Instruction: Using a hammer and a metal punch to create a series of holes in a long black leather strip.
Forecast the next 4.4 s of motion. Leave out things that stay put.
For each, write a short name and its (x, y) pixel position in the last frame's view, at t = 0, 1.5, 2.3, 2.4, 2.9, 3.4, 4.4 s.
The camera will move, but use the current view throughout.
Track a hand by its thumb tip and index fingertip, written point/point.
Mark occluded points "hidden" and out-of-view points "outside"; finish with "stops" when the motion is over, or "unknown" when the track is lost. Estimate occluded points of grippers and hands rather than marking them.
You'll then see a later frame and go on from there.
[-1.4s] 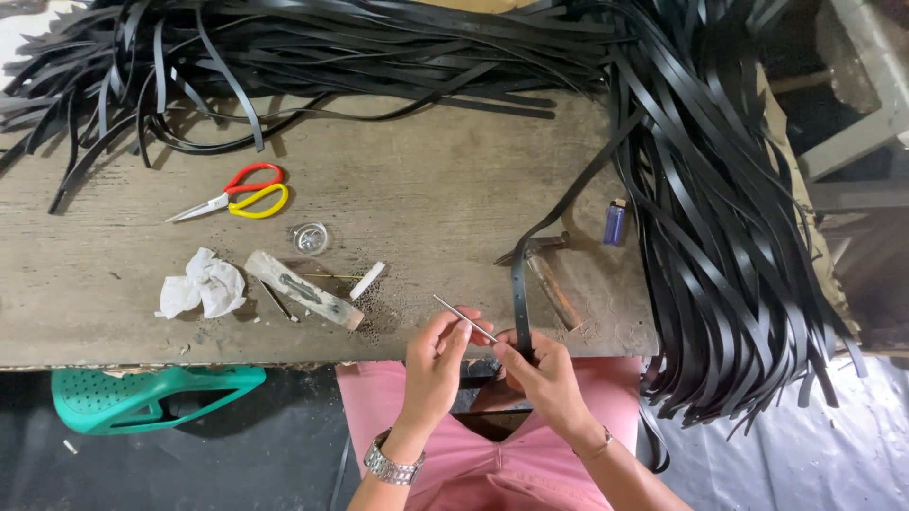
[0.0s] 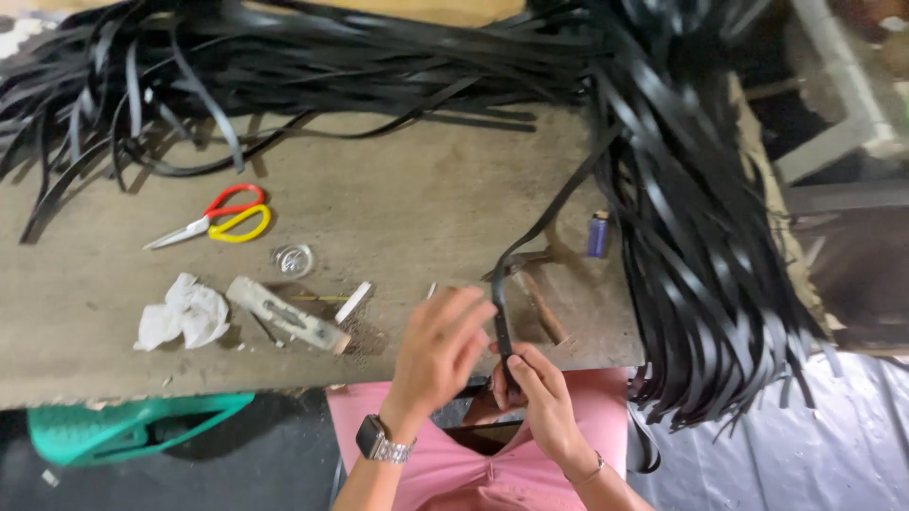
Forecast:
black leather strip: (551, 213) outside hidden hidden hidden hidden hidden
black leather strip: hidden hidden hidden hidden (680, 264) (513, 182) (460, 187)
left hand: (481, 331)/(493, 307) outside (663, 360)/(668, 360) (663, 358)/(670, 359) (661, 394)/(665, 383) (488, 363)/(487, 386) (431, 311)/(422, 319)
right hand: (513, 355)/(490, 355) (546, 23)/outside (734, 370)/(753, 352) (735, 366)/(749, 354) (681, 337)/(676, 353) (516, 138)/(502, 131) (461, 361)/(464, 312)

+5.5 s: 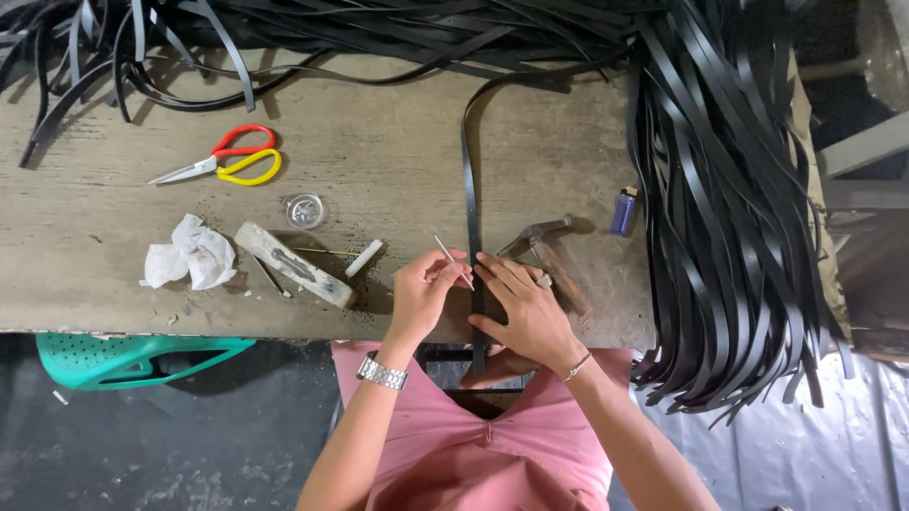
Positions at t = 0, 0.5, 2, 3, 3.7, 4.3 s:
thin metal punch: (453, 263) (458, 266) (479, 282) (480, 283) (476, 280) (464, 267)
hammer with wooden handle: (552, 261) (552, 261) (549, 259) (523, 291) (565, 256) (565, 256)
left hand: (459, 261)/(465, 254) (462, 268)/(469, 259) (474, 282)/(484, 296) (476, 288)/(484, 298) (484, 286)/(482, 289) (472, 271)/(475, 275)
right hand: (467, 317)/(476, 267) (469, 315)/(477, 268) (543, 277)/(564, 261) (521, 314)/(542, 320) (473, 305)/(482, 285) (468, 322)/(480, 281)

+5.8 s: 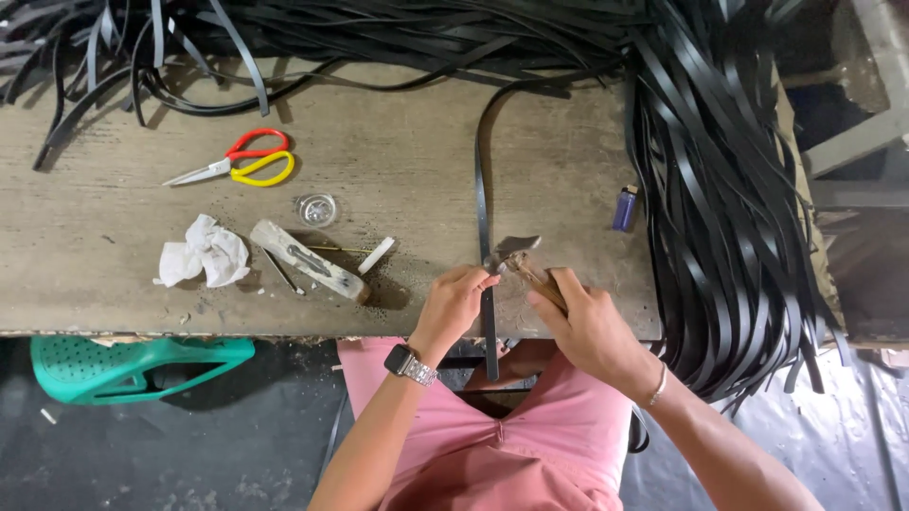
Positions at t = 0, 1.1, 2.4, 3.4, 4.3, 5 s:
thin metal punch: (491, 275) (485, 268) (487, 268) (488, 270) (472, 256) (481, 265)
hammer with wooden handle: (537, 280) (567, 244) (574, 240) stops
left hand: (493, 278)/(489, 283) (492, 274)/(491, 281) (489, 276)/(494, 279) (490, 275)/(495, 277) (475, 257)/(482, 262) (476, 271)/(488, 275)
right hand: (528, 301)/(548, 296) (486, 299)/(492, 271) (563, 248)/(578, 246) (569, 256)/(584, 237) (486, 309)/(497, 281) (533, 269)/(537, 249)

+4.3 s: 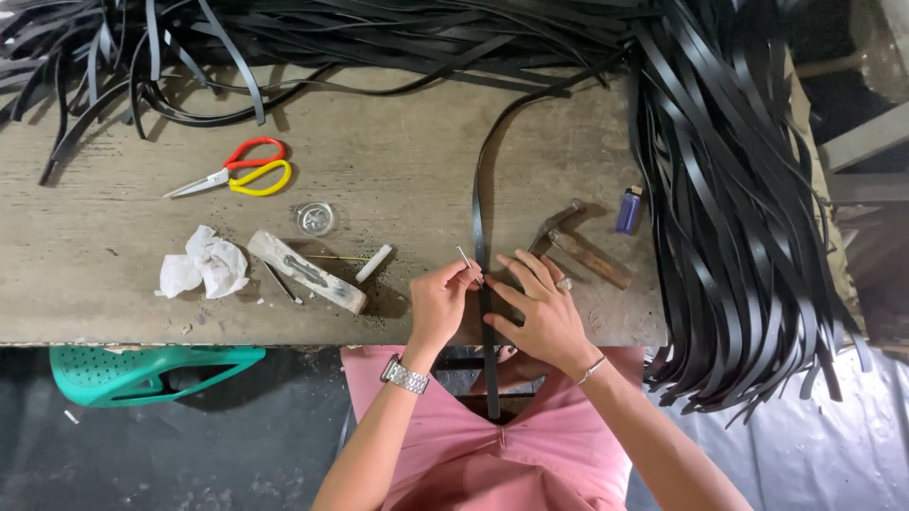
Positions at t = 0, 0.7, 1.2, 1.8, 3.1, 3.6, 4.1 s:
thin metal punch: (469, 264) (478, 273) (484, 277) (486, 277) (471, 265) stops
hammer with wooden handle: (578, 250) (578, 250) (541, 275) (536, 273) (579, 245) stops
left hand: (472, 266)/(479, 270) (474, 279)/(486, 283) (481, 281)/(488, 283) (483, 283)/(489, 283) (473, 270)/(481, 275) stops
right hand: (484, 318)/(496, 288) (533, 276)/(536, 256) (539, 296)/(551, 305) (535, 294)/(551, 303) (482, 320)/(486, 283) stops

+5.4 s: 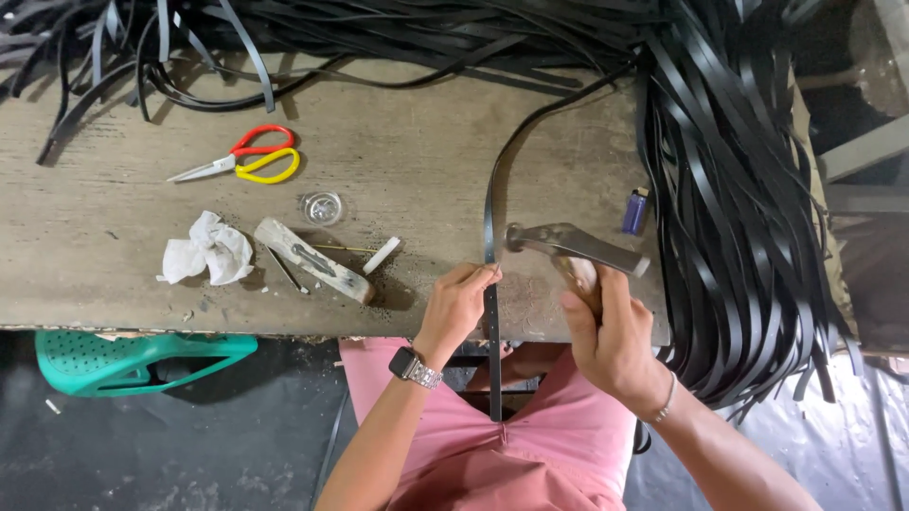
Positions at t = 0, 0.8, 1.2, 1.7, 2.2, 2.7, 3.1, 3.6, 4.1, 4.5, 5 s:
black leather strip: (491, 185) (491, 185) (499, 179) (500, 183) (500, 180) (500, 180) (500, 180) (500, 180) (516, 189) stops
thin metal punch: (496, 270) (496, 268) (472, 254) (478, 258) (493, 264) (494, 263) (494, 264) (491, 263) (466, 249) (479, 256) (489, 261)
hammer with wooden handle: (579, 278) (583, 247) (583, 247) (583, 247) (579, 242) (536, 266) (548, 260) (582, 242) stops
left hand: (487, 274)/(499, 274) (492, 277)/(500, 277) (472, 256)/(482, 262) (480, 259)/(489, 263) (485, 271)/(497, 272) (489, 271)/(496, 271) (488, 274)/(497, 274) (491, 273)/(498, 273) (470, 250)/(477, 254) (487, 259)/(490, 262) (494, 264)/(497, 268)
right hand: (571, 302)/(581, 282) (506, 288)/(504, 258) (491, 315)/(499, 281) (490, 317)/(500, 282) (577, 259)/(598, 245) (528, 283)/(548, 282) (537, 282)/(561, 295) (497, 284)/(497, 254) (488, 311)/(496, 274) stops

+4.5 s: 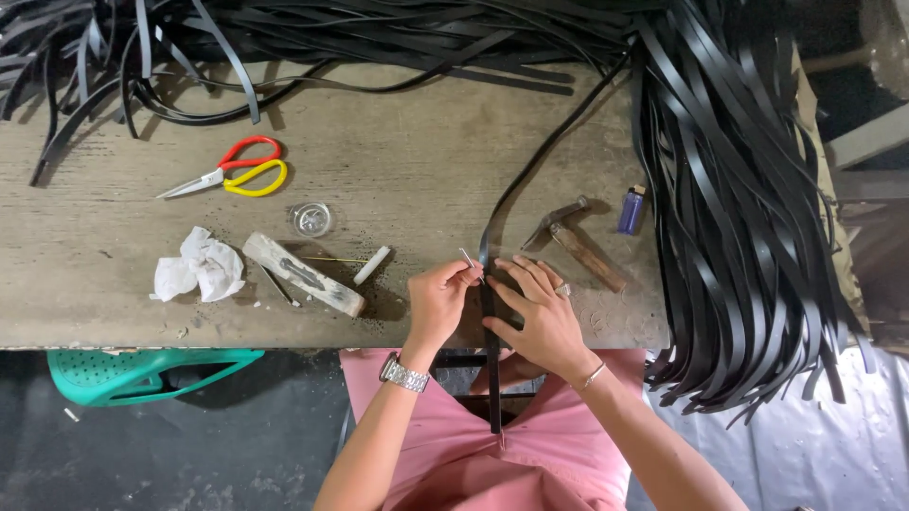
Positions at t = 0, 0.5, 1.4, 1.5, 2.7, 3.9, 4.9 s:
thin metal punch: (470, 264) (481, 269) (489, 272) (489, 271) (455, 259) (484, 269) (485, 273)
hammer with wooden handle: (577, 247) (577, 247) (542, 276) (574, 280) (583, 253) (580, 245) (564, 260)
left hand: (479, 267)/(482, 270) (486, 273)/(489, 276) (488, 280)/(492, 280) (488, 279)/(491, 279) (458, 259)/(469, 269) (485, 276)/(489, 275) (486, 278)/(489, 276)
right hand: (481, 320)/(489, 282) (482, 320)/(491, 284) (545, 307)/(564, 310) (560, 312)/(573, 313) (483, 314)/(491, 270) (576, 261)/(597, 256) (560, 277)/(580, 260)

